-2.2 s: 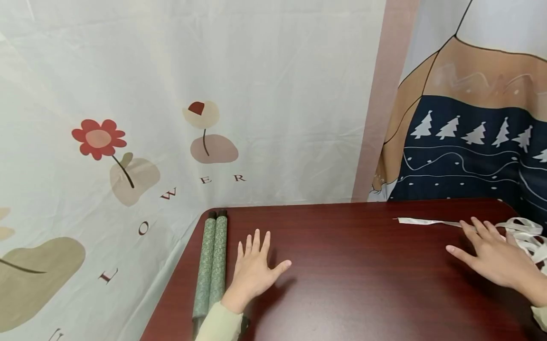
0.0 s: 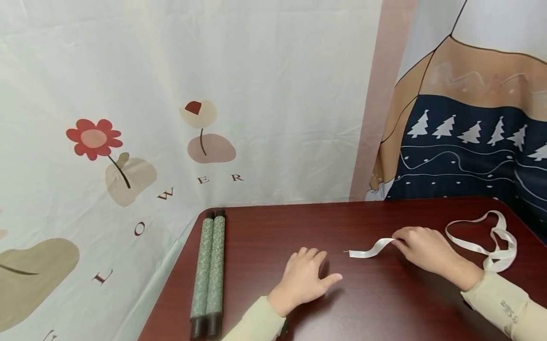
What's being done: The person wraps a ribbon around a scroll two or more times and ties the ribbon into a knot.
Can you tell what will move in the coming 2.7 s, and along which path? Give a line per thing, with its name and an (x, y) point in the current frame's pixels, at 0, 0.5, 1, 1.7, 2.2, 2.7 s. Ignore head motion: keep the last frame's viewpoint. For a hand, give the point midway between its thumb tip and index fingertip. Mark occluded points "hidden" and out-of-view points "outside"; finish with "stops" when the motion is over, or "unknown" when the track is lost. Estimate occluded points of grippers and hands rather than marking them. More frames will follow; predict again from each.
white ribbon: (498, 230) (492, 238) (475, 254) (466, 254) (458, 252) (423, 261)
left hand: (327, 265) (348, 264) (351, 274) (327, 273) (311, 274) (294, 272)
right hand: (386, 243) (367, 254) (360, 260) (385, 261) (399, 262) (419, 265)

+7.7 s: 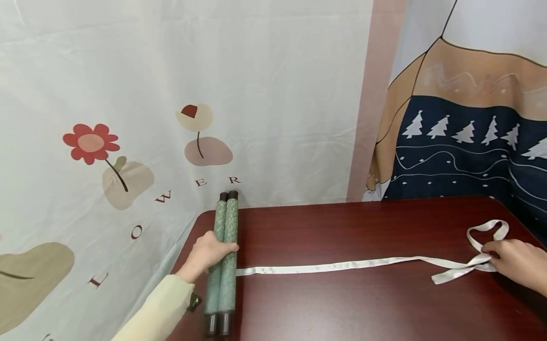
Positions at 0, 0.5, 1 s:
green patterned scroll: (223, 260) (249, 257) (272, 257)
left hand: (220, 250) (239, 236) (264, 235)

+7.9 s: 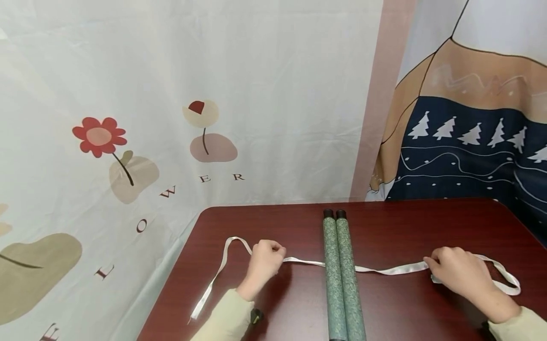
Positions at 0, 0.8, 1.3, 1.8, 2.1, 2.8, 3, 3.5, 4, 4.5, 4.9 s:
white ribbon: (361, 269) (361, 269) (361, 269) (362, 271) (361, 270) (358, 260) (357, 259) (356, 261) (352, 259) stops
left hand: (277, 252) (292, 264) (291, 256) (313, 239) (327, 242) (345, 255) (347, 255) (350, 260) (346, 258) (344, 257) (342, 255)
right hand: (426, 267) (417, 268) (417, 263) (387, 242) (369, 234) (331, 234) (326, 235) (324, 237) (335, 244) (347, 262) (371, 263)

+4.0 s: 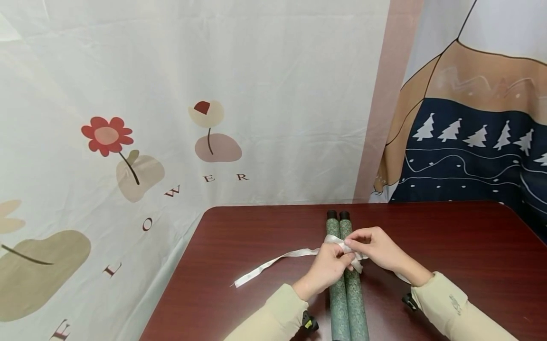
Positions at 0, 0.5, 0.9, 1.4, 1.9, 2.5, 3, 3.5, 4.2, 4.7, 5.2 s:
white ribbon: (356, 260) (356, 260) (358, 258) (362, 253) (361, 254) (358, 258) (353, 255) (347, 250) stops
left hand: (349, 259) (348, 258) (346, 256) (344, 254) (345, 256) (347, 253) (345, 250) (344, 247) (341, 258) (343, 257) (348, 256)
right hand: (338, 245) (351, 263) (375, 264) (422, 255) (459, 248) (393, 244) (344, 258) (343, 252) (345, 249) (343, 254) (343, 256)

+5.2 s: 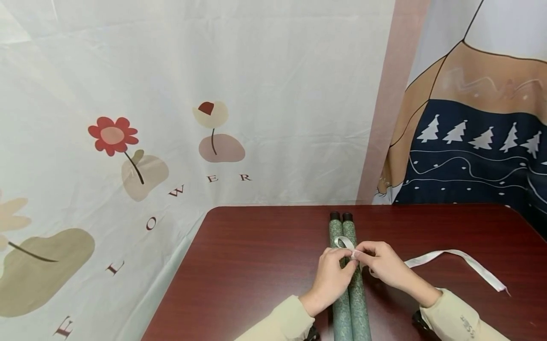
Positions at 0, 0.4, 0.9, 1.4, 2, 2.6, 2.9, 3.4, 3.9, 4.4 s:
white ribbon: (351, 251) (352, 254) (353, 255) (352, 257) (352, 260) (349, 262) stops
left hand: (350, 258) (349, 263) (342, 256) (337, 261) (314, 263) (278, 263) (264, 266) (255, 270) (258, 270) (292, 252)
right hand: (346, 257) (348, 258) (350, 259) (358, 258) (370, 253) (384, 255) (391, 257) (409, 262) stops

